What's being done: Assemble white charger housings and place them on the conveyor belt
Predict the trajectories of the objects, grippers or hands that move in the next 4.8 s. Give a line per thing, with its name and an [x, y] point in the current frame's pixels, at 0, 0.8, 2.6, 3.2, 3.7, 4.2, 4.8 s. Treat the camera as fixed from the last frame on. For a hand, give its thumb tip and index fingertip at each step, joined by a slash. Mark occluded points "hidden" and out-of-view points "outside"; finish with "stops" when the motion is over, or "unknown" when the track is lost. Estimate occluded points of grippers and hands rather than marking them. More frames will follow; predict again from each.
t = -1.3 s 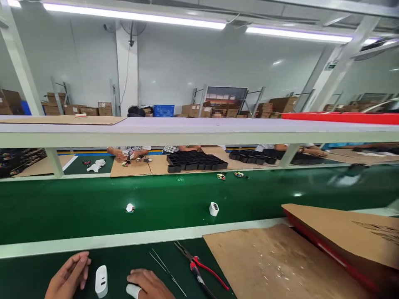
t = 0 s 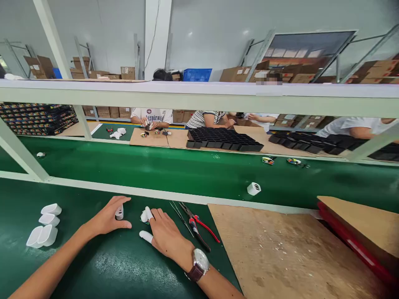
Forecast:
white charger housing: [119, 212] [123, 218] [127, 213] [131, 222] [132, 223] [135, 228] [136, 229]
charger circuit board with white top: [145, 217] [142, 223] [146, 211] [137, 222] [137, 223] [135, 228] [137, 230]
left hand: [130, 221]/[131, 199] [123, 223]/[127, 202] [135, 214]/[134, 195] [128, 226]/[129, 204] [130, 228]/[132, 206] [132, 236]/[133, 210] [132, 240]/[136, 209]
right hand: [144, 231]/[147, 218] [144, 228]/[138, 212] [146, 220]/[145, 212] [146, 228]/[137, 214] [146, 227]/[136, 217] [134, 239]/[130, 226] [135, 236]/[132, 223]

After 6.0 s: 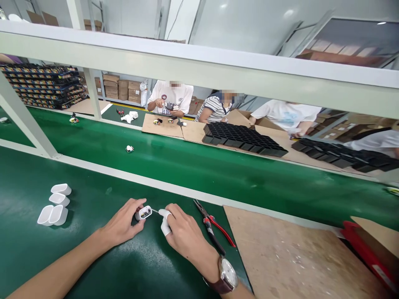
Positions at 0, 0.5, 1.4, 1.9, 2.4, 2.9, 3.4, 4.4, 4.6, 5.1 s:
white charger housing: [144, 213] [145, 212] [150, 214] [152, 216] [153, 217] [154, 218] [144, 164] [227, 184] stops
charger circuit board with white top: [129, 149] [129, 149] [129, 149] [129, 149] [129, 149] [129, 149] [129, 149] [210, 170] [179, 176] [144, 206]
metal tweezers: [158, 212] [157, 211] [156, 213] [158, 212] [166, 203] [163, 200] [177, 207] stops
left hand: [141, 218]/[147, 200] [142, 216]/[147, 200] [143, 217]/[147, 200] [144, 219]/[151, 207] [145, 223]/[151, 213] [144, 212]/[146, 209] [135, 165]/[133, 157] [195, 169]/[195, 161] [167, 178]/[169, 166] [79, 197]/[74, 185]
right hand: [169, 219]/[162, 218] [172, 225]/[165, 222] [167, 225]/[163, 226] [172, 224]/[166, 223] [180, 214]/[172, 212] [166, 219]/[158, 214] [159, 221]/[153, 218] [158, 205]/[163, 202] [155, 212]/[158, 207] [153, 216]/[149, 204]

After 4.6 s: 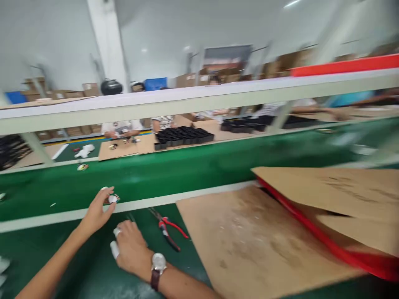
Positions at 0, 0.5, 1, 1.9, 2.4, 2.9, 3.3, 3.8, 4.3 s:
white charger housing: hidden hidden outside [20, 287] [63, 255] [91, 235] [89, 242] [88, 258] [84, 257]
charger circuit board with white top: [113, 199] [94, 244] [95, 249] [97, 259] [99, 256] [101, 252] [96, 248] [92, 247] [87, 254]
left hand: [115, 203]/[115, 191] outside outside [21, 298]/[25, 296] unknown
right hand: [112, 245]/[115, 237] [105, 251]/[99, 238] [99, 255]/[91, 239] [99, 268]/[97, 251] unknown

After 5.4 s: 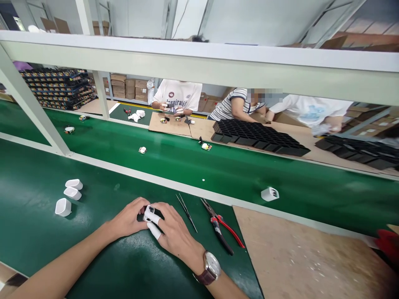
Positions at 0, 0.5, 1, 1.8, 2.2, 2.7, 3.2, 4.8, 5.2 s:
white charger housing: [148, 213] [137, 215] [132, 221] [139, 216] [138, 217] [140, 219] [162, 230] [204, 182] [204, 182]
charger circuit board with white top: [143, 149] [143, 149] [143, 149] [143, 149] [143, 149] [143, 149] [143, 149] [194, 171] [157, 209]
metal tweezers: [186, 212] hidden hidden [160, 213] [156, 213] [177, 211] [198, 233] stops
left hand: [153, 220]/[151, 212] [155, 227]/[153, 208] [150, 225]/[154, 211] [147, 217]/[150, 197] [147, 218]/[149, 198] [148, 219]/[146, 209] [148, 213]/[148, 214] [189, 176]/[187, 164] [127, 203]/[128, 186]

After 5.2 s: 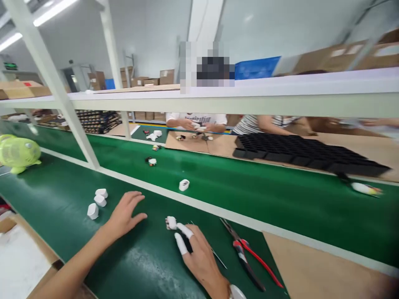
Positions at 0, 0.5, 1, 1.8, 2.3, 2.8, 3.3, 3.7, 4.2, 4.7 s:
white charger housing: [93, 211] [91, 213] [108, 215] [159, 217] [160, 219] [160, 220] [160, 221] [161, 224] [165, 226] [167, 226]
left hand: [144, 213]/[144, 198] [98, 211]/[95, 209] [110, 219]/[111, 208] [160, 231]/[160, 203] [161, 229]/[163, 207] [160, 230]/[162, 206] [160, 227]/[163, 205] [161, 229]/[165, 207] [163, 233]/[166, 211] [163, 234]/[167, 219]
right hand: [182, 235]/[178, 224] [172, 232]/[170, 221] [171, 235]/[169, 217] [175, 226]/[171, 213] [178, 232]/[175, 227] [178, 229]/[174, 222] [175, 231]/[166, 218] [179, 235]/[169, 228] [168, 234]/[166, 227] [179, 221]/[174, 214]

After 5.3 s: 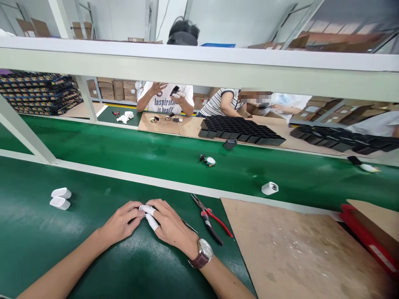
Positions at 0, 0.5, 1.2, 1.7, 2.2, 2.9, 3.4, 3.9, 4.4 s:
white charger housing: [145, 210] [146, 211] [136, 199] [134, 192] [148, 161] [146, 176] stops
white charger housing: [60, 203] [60, 203] [60, 203] [60, 203] [60, 203] [60, 203] [90, 185] [128, 190] [127, 195]
left hand: [141, 216]/[145, 217] [142, 218]/[148, 211] [129, 193]/[130, 192] [121, 187]/[121, 185] [134, 160]/[132, 156] [63, 207]/[59, 185] [99, 187]/[85, 175] [131, 194]/[130, 186] [137, 201]/[128, 178]
right hand: [150, 216]/[142, 210] [161, 203]/[150, 196] [183, 205]/[175, 202] [147, 212]/[143, 202] [144, 220]/[140, 211] [143, 219]/[139, 210] [151, 219]/[139, 211] [151, 219]/[139, 212] [146, 223]/[140, 212]

